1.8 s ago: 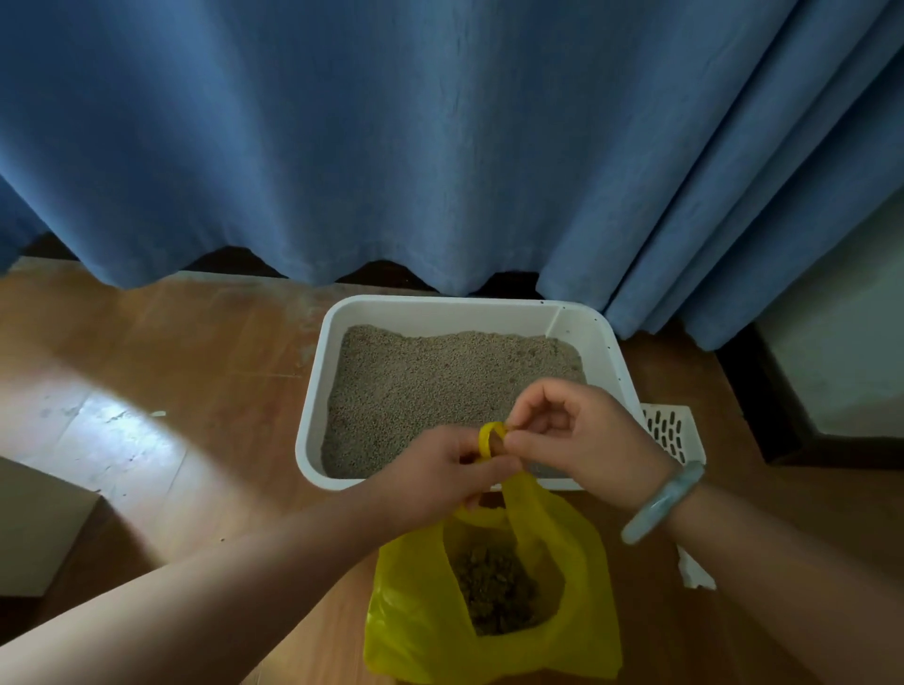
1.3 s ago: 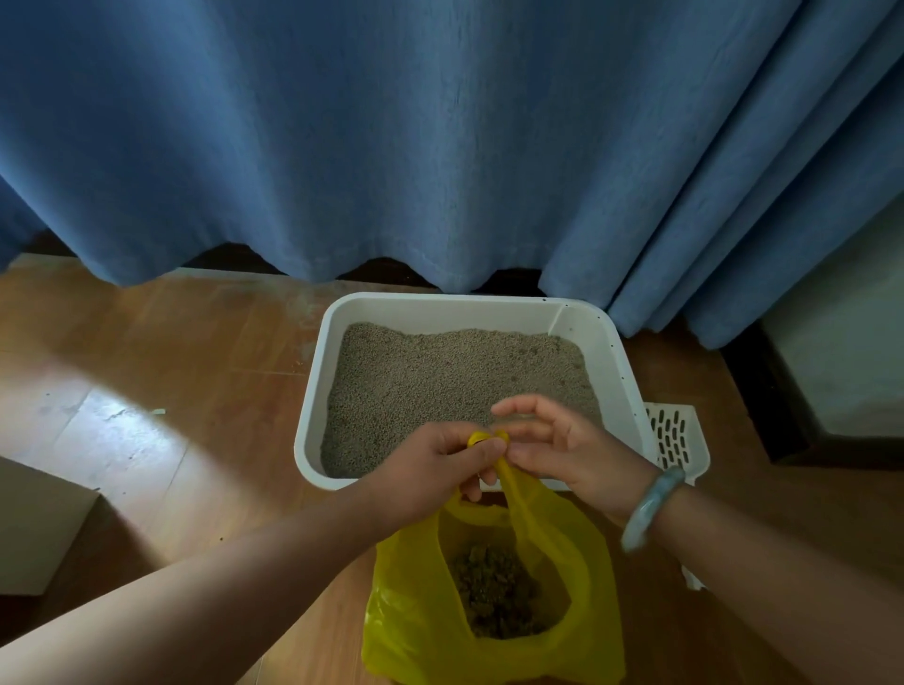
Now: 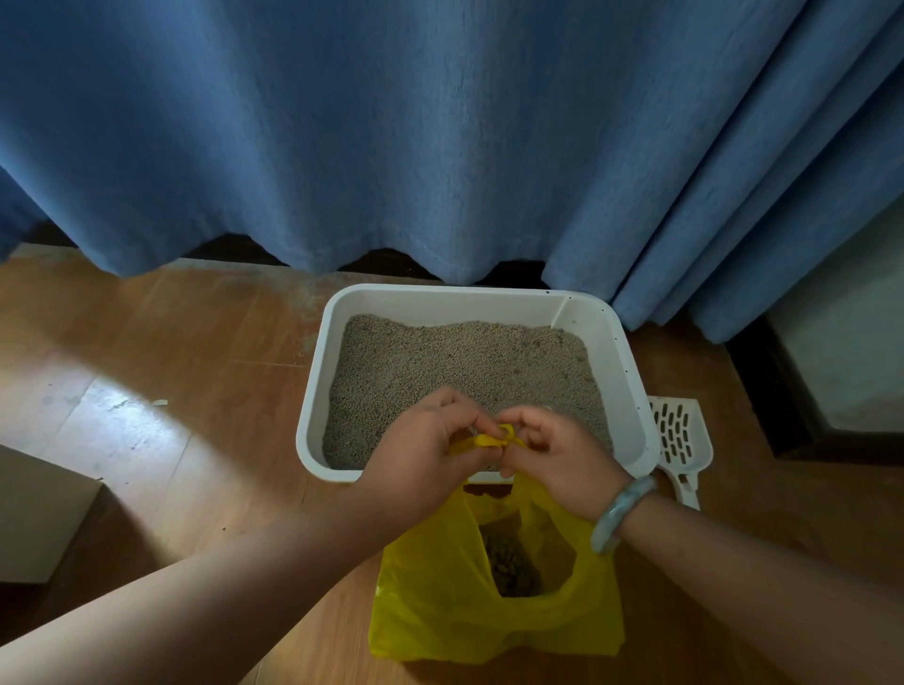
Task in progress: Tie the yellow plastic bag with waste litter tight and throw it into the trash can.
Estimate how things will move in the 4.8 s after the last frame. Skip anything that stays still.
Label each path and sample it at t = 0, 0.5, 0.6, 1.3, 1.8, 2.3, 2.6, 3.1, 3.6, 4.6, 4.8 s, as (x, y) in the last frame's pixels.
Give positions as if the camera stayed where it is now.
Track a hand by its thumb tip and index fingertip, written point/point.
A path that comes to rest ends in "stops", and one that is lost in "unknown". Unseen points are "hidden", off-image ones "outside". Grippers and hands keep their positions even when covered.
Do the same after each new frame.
yellow plastic bag: (492, 572) (493, 569) (492, 570) (494, 548) (502, 529) (496, 524) (497, 529) (488, 531) (500, 525) (487, 522) (489, 513)
left hand: (505, 452)/(509, 435) (502, 445)/(504, 438) (504, 452)/(504, 443) (477, 428)/(457, 435) (553, 415)/(534, 419) (464, 447)/(441, 453) (527, 375)/(518, 399) (483, 474)/(459, 472) (527, 444)/(502, 453) (465, 426)/(449, 443) (496, 381)/(495, 399)
right hand: (491, 449)/(479, 426) (509, 427)/(505, 421) (506, 430)/(509, 420) (541, 404)/(526, 400) (548, 362)/(536, 371) (525, 432)/(527, 439) (518, 374)/(517, 386) (522, 463)/(526, 466) (514, 432)/(521, 438) (537, 421)/(540, 428) (507, 390)/(502, 395)

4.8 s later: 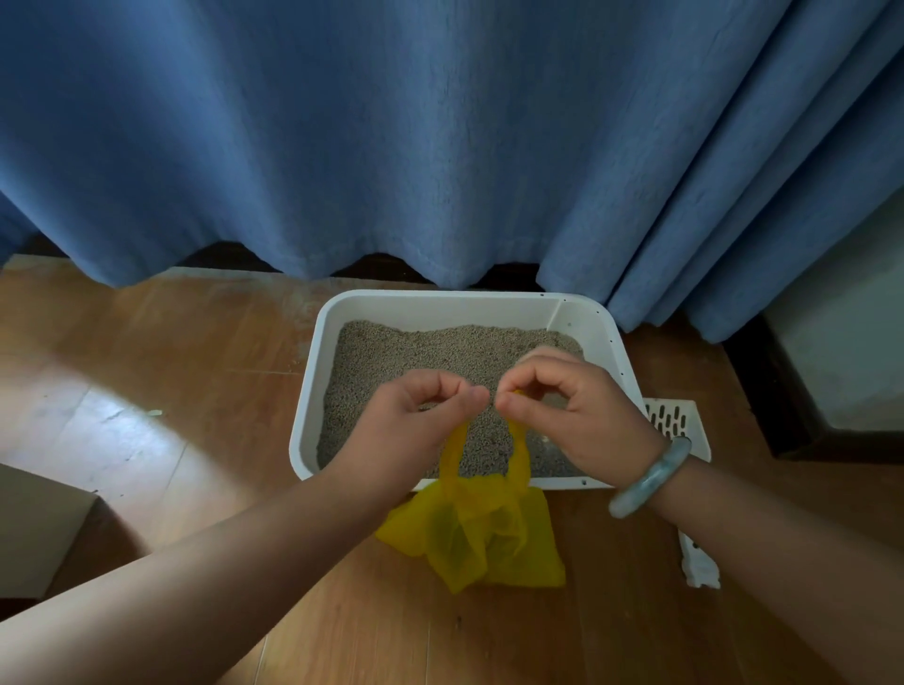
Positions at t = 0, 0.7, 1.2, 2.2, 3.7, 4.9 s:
yellow plastic bag: (479, 525) (484, 536) (441, 522) outside hidden hidden
left hand: (485, 390)/(485, 409) (511, 442)/(503, 440) (494, 195)/(480, 205) unknown
right hand: (496, 399)/(491, 405) (513, 421)/(498, 408) (456, 422)/(448, 405) (537, 214)/(550, 157) unknown

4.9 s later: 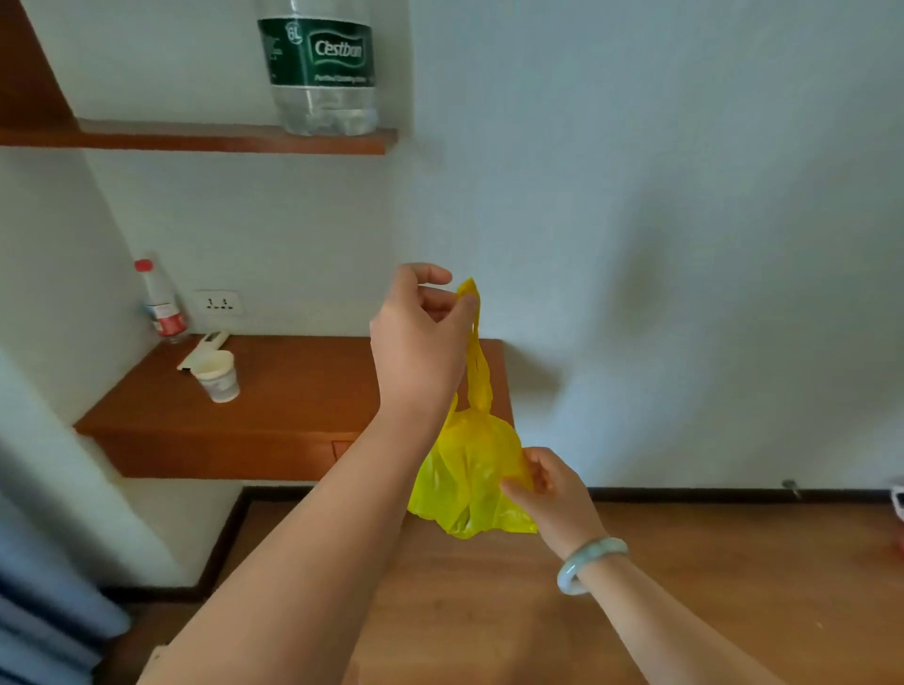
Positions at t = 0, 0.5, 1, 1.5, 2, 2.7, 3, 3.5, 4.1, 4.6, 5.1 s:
yellow plastic bag: (473, 470) (727, 457) outside outside outside outside outside outside outside outside outside
left hand: (468, 287)/(449, 276) (783, 299)/(770, 285) outside outside outside outside outside outside outside outside outside
right hand: (500, 481)/(505, 466) (736, 496)/(746, 476) outside outside outside outside outside outside outside outside outside

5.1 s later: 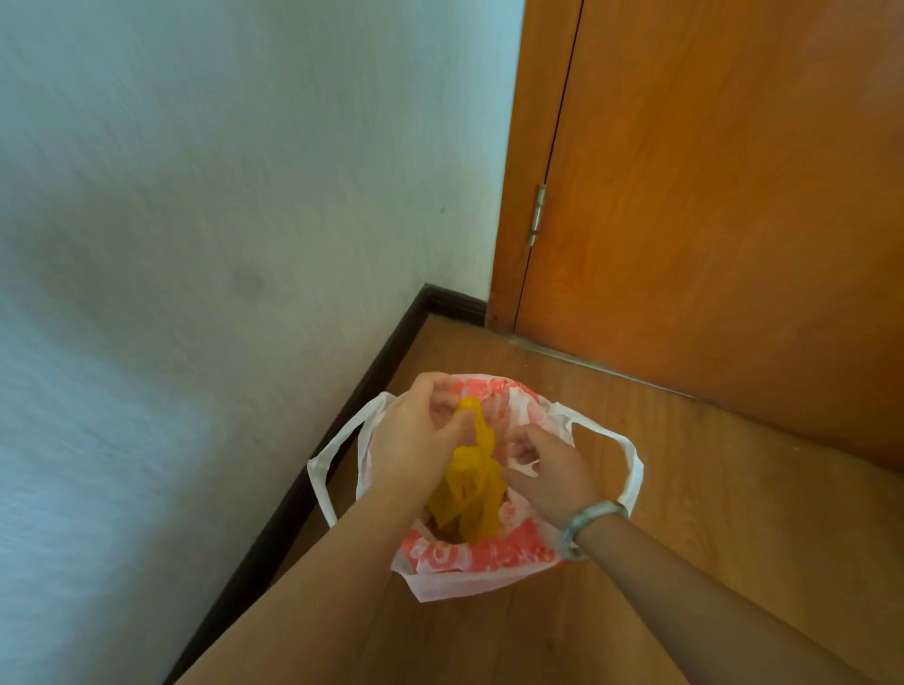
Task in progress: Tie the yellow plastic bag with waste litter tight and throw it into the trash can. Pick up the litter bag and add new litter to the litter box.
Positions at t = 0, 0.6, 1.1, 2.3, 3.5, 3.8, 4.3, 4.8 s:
yellow plastic bag: (468, 489) (459, 469) (459, 469) hidden hidden hidden hidden hidden
left hand: (476, 406)/(462, 383) (448, 338)/(434, 310) unknown
right hand: (501, 468)/(499, 445) (485, 375)/(481, 336) unknown

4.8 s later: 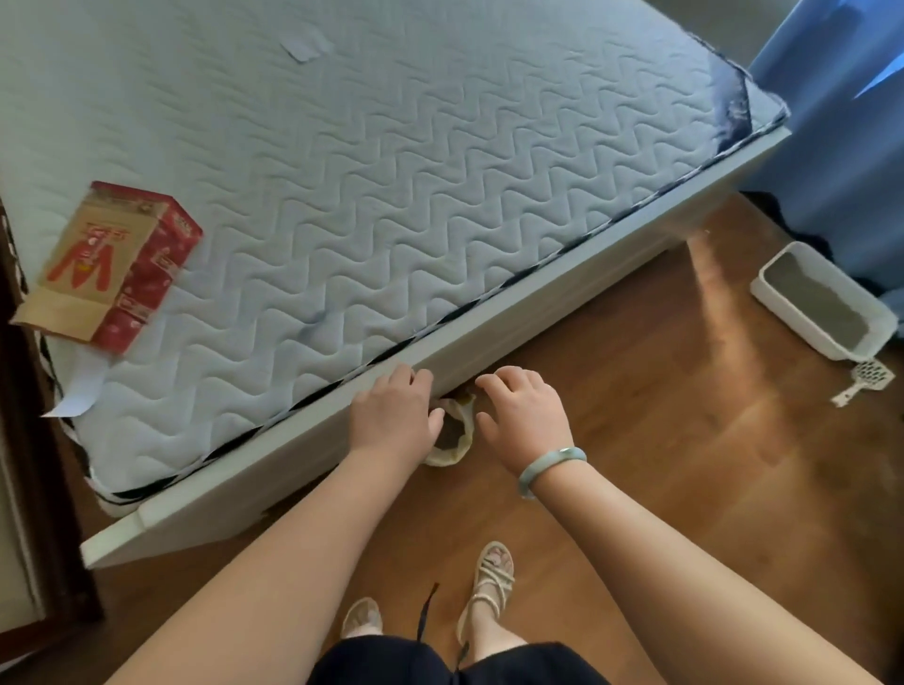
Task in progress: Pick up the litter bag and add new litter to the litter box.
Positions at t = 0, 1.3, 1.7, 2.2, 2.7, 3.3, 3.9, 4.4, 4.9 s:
white and yellow litter bag: (451, 432) (444, 430) (445, 430) (476, 442) (600, 419) (810, 327) outside outside outside
left hand: (443, 398)/(425, 374) (430, 443)/(426, 420) (429, 441)/(422, 419) (452, 450)/(460, 416) (595, 413)/(622, 362) outside outside outside outside
right hand: (480, 406)/(479, 374) (453, 434)/(452, 417) (462, 436)/(455, 417) (496, 447)/(493, 427) (664, 438)/(664, 400) outside outside outside outside

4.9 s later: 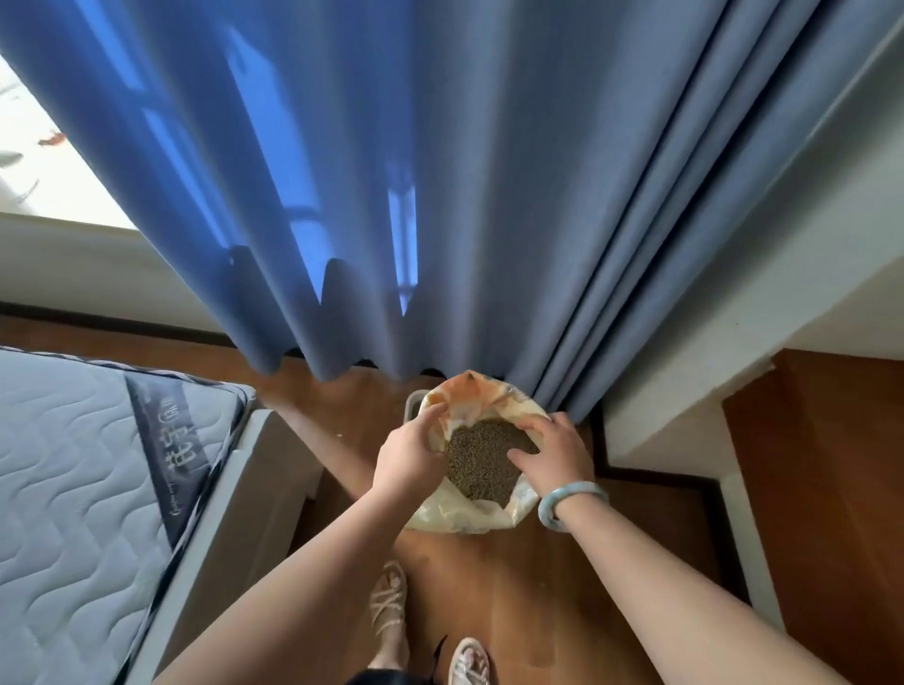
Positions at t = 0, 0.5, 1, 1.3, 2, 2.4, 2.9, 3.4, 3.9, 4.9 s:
white and yellow litter bag: (479, 459) (445, 400) (405, 396) (382, 397) (398, 413) (400, 414) (399, 419) (392, 425) (393, 424) (409, 420)
left hand: (431, 455)/(446, 397) (407, 396)/(425, 359) (376, 395)/(388, 368) (358, 391)/(366, 364) (387, 406)/(393, 381) (400, 407)/(391, 383) (399, 409)/(396, 389) (374, 437)/(368, 424) (371, 446)/(368, 433) (382, 420)/(380, 417)
right hand: (511, 447)/(513, 421) (467, 403)/(471, 384) (420, 401)/(422, 385) (396, 401)/(397, 386) (412, 416)/(411, 398) (399, 421)/(398, 394) (393, 423)/(390, 397) (404, 429)/(399, 409) (403, 427)/(400, 406) (428, 425)/(431, 404)

